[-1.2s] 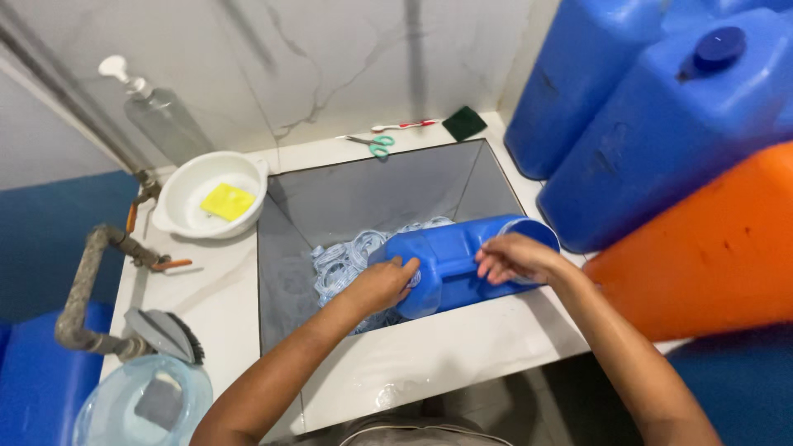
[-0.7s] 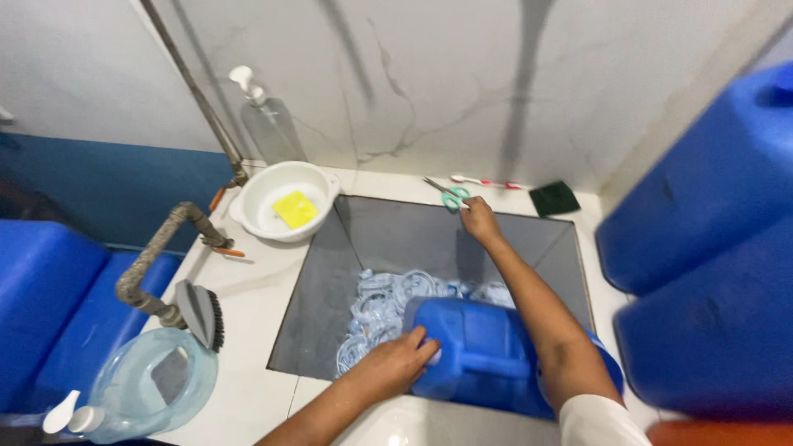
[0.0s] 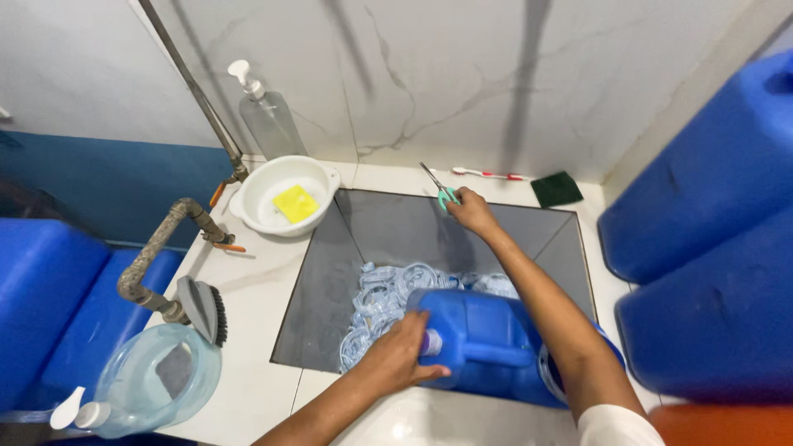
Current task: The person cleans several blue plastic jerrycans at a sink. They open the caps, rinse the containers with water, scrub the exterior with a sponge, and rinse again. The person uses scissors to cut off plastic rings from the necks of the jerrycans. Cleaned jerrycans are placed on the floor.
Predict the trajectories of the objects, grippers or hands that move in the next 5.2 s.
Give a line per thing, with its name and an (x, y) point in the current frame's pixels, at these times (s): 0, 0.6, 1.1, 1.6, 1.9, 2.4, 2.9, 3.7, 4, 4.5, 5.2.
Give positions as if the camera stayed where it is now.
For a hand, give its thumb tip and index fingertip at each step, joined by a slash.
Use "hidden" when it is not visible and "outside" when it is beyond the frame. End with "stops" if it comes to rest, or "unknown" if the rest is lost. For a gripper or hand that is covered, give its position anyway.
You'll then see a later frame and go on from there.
blue plastic jerrycan: (499, 347) (499, 347) (499, 347) (499, 347) (499, 347) (499, 347) (499, 347) (499, 347) (499, 347) (485, 347) (409, 344)
scissors with mint-green handles: (442, 191) (389, 356) (329, 369) (375, 330) (314, 319) (264, 334) (286, 323) (428, 257) (514, 247) (593, 336) (387, 346)
small purple cap: (430, 342) (374, 300) (353, 298) (340, 305) (333, 303) (294, 313) (286, 321) (334, 330) (304, 321) (267, 310) (267, 310)
clear bluish plastic seal ring: (435, 342) (385, 290) (368, 288) (359, 298) (349, 301) (314, 300) (303, 308) (380, 293) (497, 263) hidden hidden
left hand: (433, 366)/(423, 325) (396, 303)/(387, 296) (370, 303)/(373, 290) (357, 314)/(355, 293) (355, 310)/(355, 292) (318, 312)/(317, 298) (306, 320)/(300, 304) (338, 301)/(340, 296) (296, 293)/(271, 281) (319, 277)/(299, 273) (374, 332)/(375, 314)
right hand: (448, 205)/(454, 202) (412, 330)/(405, 360) (376, 341)/(357, 371) (393, 314)/(391, 327) (350, 317)/(358, 298) (319, 317)/(316, 299) (322, 311)/(324, 289) (427, 263)/(438, 253) (517, 253)/(537, 245) (582, 337)/(604, 328) (387, 331)/(406, 315)

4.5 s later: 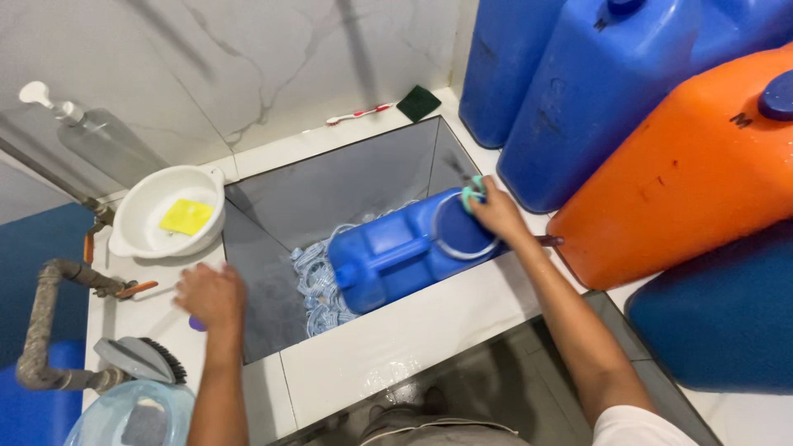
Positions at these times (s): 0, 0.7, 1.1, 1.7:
blue plastic jerrycan: (406, 250) (345, 279) (337, 281) (338, 283)
scissors with mint-green handles: (468, 187) (326, 255) (288, 212) (298, 229)
left hand: (230, 264)/(208, 271) (307, 280)/(301, 267) (325, 296)/(294, 289) (331, 283)/(294, 272)
right hand: (466, 200)/(478, 187) (315, 264)/(325, 244) (280, 215)/(279, 213) (294, 231)/(294, 233)

